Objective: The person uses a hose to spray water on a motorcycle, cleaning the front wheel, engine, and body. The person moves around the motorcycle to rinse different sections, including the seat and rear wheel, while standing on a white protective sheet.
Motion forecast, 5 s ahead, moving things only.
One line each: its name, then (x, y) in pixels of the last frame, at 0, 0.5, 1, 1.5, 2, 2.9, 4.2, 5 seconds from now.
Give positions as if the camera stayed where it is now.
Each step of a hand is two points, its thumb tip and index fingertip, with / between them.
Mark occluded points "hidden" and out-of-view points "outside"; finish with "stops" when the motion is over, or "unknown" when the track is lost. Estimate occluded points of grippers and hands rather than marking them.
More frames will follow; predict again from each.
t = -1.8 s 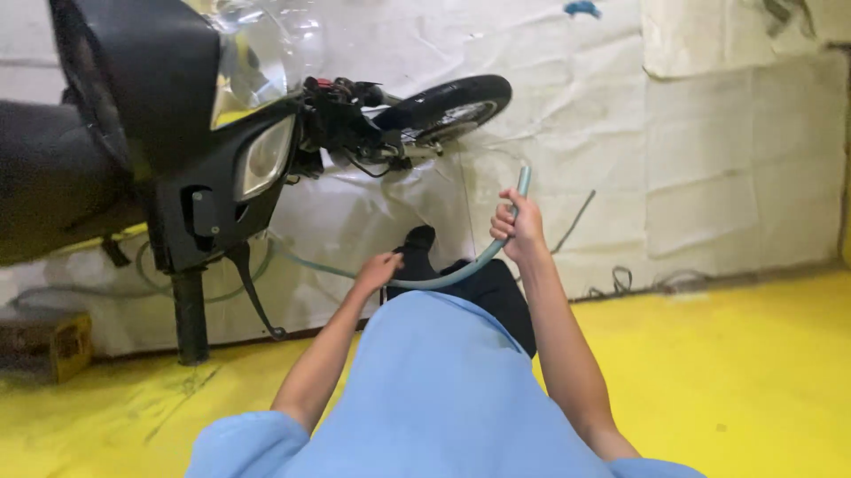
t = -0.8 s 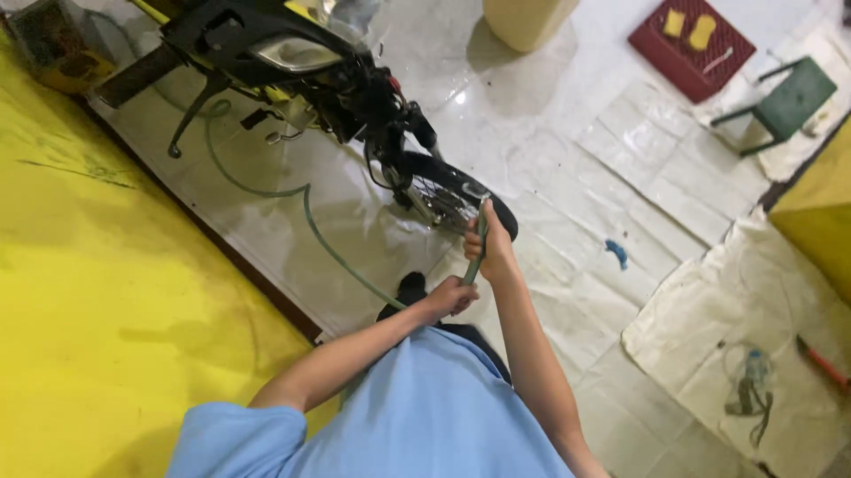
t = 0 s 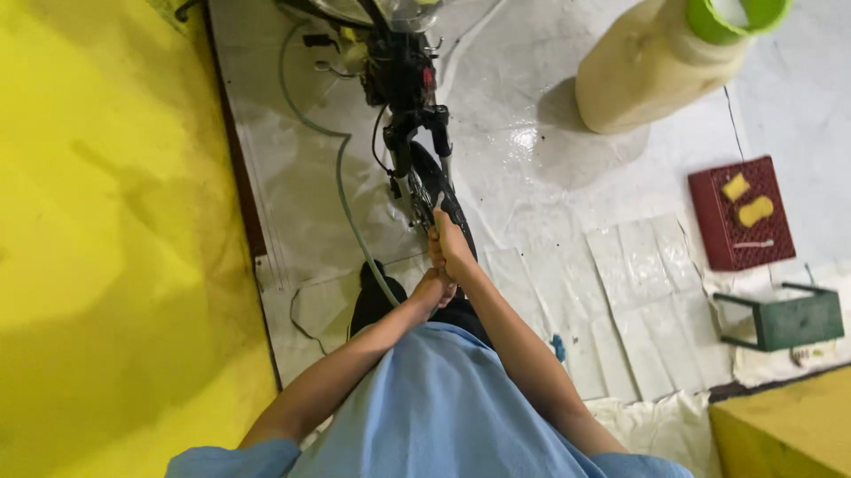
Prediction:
green water hose: (344, 202) (333, 195) (354, 194) (376, 193) (377, 191) (375, 188) (371, 194) (369, 196)
left hand: (453, 275)/(448, 287) (432, 246)/(442, 255) (443, 233)/(453, 253) (459, 223)/(467, 244) (458, 214)/(469, 237) (455, 214)/(462, 237) (453, 225)/(456, 249) (452, 233)/(460, 254)
right hand: (435, 207)/(434, 235) (435, 181)/(436, 206) (434, 181)/(437, 204) (446, 171)/(451, 194) (443, 163)/(449, 186) (441, 162)/(446, 185) (439, 178)/(443, 199) (440, 183)/(444, 204)

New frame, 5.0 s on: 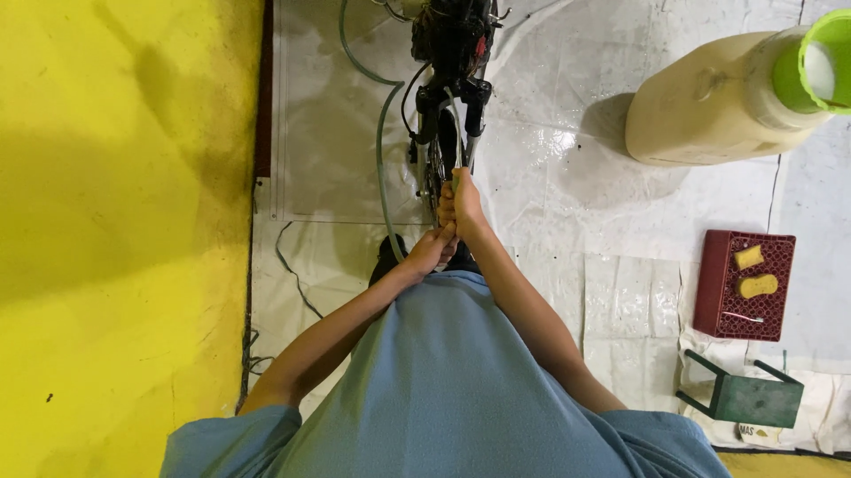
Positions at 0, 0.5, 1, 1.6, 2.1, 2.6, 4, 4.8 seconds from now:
right hand: (454, 168)/(452, 192) (452, 168)/(451, 191) (472, 171)/(468, 194) (474, 172)/(470, 194) (462, 172)/(460, 193) (452, 171)/(451, 193) (441, 173)/(439, 195) (444, 168)/(441, 190)

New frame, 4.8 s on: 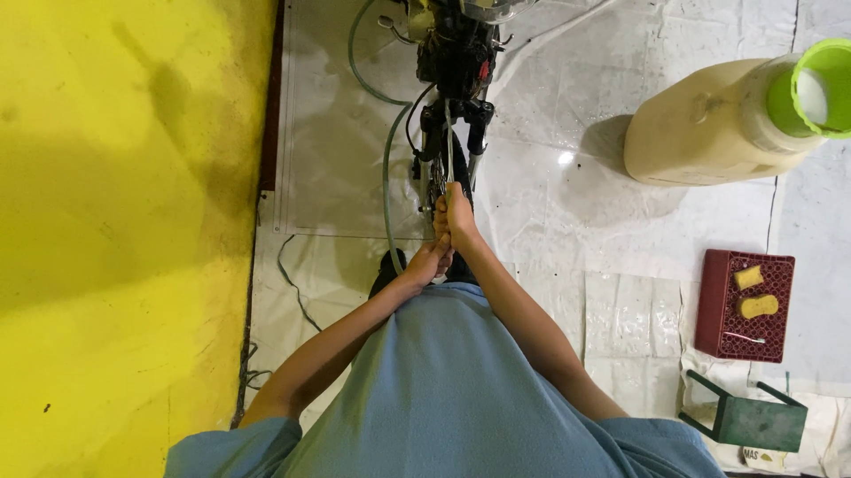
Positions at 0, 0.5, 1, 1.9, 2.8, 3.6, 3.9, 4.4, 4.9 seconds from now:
left hand: (448, 232)/(449, 256) (444, 233)/(446, 256) (442, 232)/(447, 256) (446, 240)/(451, 263) (451, 237)/(453, 260) (464, 241)/(461, 263) (465, 242)/(463, 264) (463, 244)/(461, 267) (462, 247)/(459, 270)
right hand: (448, 184)/(444, 206) (441, 186)/(439, 206) (439, 185)/(438, 206) (442, 193)/(441, 213) (453, 189)/(450, 209) (472, 192)/(467, 212) (475, 194)/(470, 212) (474, 198)/(467, 216) (470, 201)/(465, 220)

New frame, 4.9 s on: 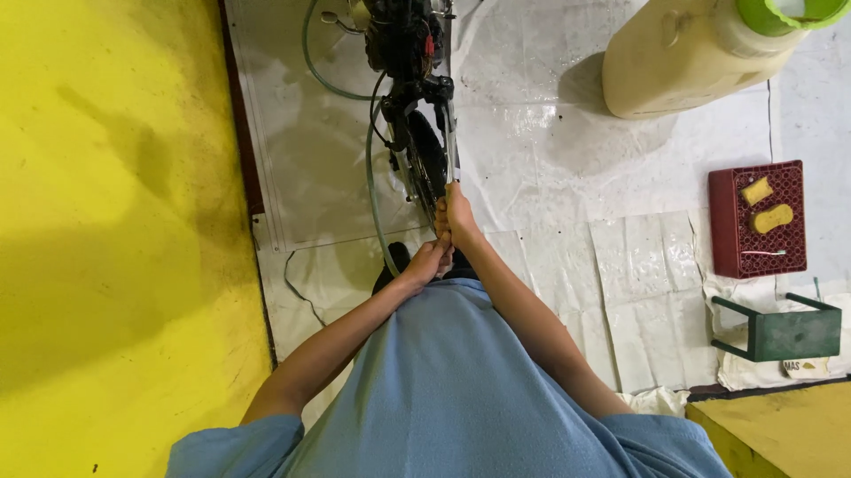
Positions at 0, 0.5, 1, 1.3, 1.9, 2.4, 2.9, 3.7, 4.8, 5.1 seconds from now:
green water hose: (370, 174) (370, 171) (369, 172) (368, 175) (364, 181) (359, 184) stops
left hand: (448, 231)/(451, 254) (449, 235)/(451, 258) (449, 235)/(451, 258) (446, 233)/(450, 255) (439, 232)/(442, 254) (430, 231)/(437, 253) (423, 230)/(432, 253) (423, 231)/(432, 254) (430, 231)/(439, 252) (432, 230)/(438, 253)
right hand: (445, 183)/(444, 204) (448, 188)/(448, 207) (447, 188)/(446, 207) (445, 185)/(444, 205) (430, 184)/(432, 204) (419, 185)/(420, 204) (411, 189)/(415, 206) (407, 188)/(412, 205) (417, 186)/(421, 205) (421, 185)/(423, 204)

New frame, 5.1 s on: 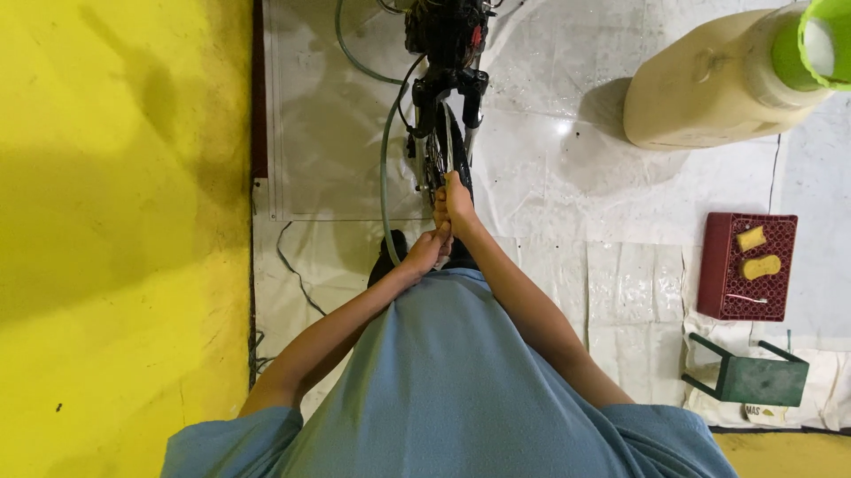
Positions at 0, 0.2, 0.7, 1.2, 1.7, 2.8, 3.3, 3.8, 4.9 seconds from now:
green water hose: (383, 159) (379, 162) (375, 162) (386, 156) (391, 152) (389, 152) (389, 161) (404, 193) (384, 225)
left hand: (448, 222)/(449, 245) (443, 220)/(444, 245) (440, 219)/(443, 243) (450, 209)/(453, 236) (453, 196)/(454, 224) (449, 198)/(452, 222) (452, 217)/(454, 242) (457, 258)/(466, 282) (443, 276)/(445, 304)
right hand: (446, 174)/(445, 194) (438, 173)/(437, 193) (436, 170)/(435, 192) (451, 159)/(446, 182) (452, 140)/(450, 167) (448, 141)/(444, 168) (451, 165)/(449, 187) (446, 213)/(450, 236) (437, 237)/(437, 258)

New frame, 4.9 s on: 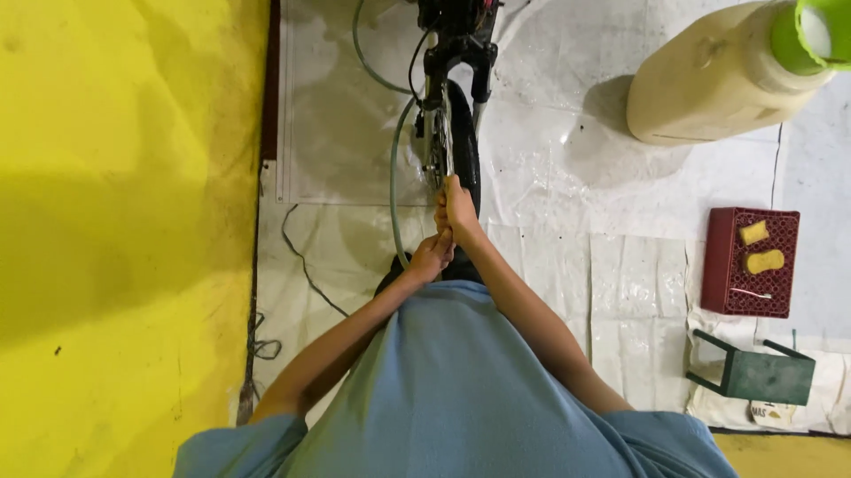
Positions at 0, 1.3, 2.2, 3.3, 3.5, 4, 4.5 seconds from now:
green water hose: (394, 167) (416, 160) (422, 158) (422, 156) (423, 155) (421, 156) (412, 157)
left hand: (449, 224)/(451, 254) (473, 213)/(472, 238) (477, 218)/(474, 242) (479, 213)/(474, 238) (480, 211)/(476, 234) (476, 209)/(474, 230) (464, 204)/(466, 227)
right hand: (446, 177)/(445, 198) (481, 161)/(477, 184) (487, 167)/(484, 188) (488, 162)/(484, 183) (489, 160)/(484, 182) (485, 156)/(481, 177) (469, 149)/(467, 172)

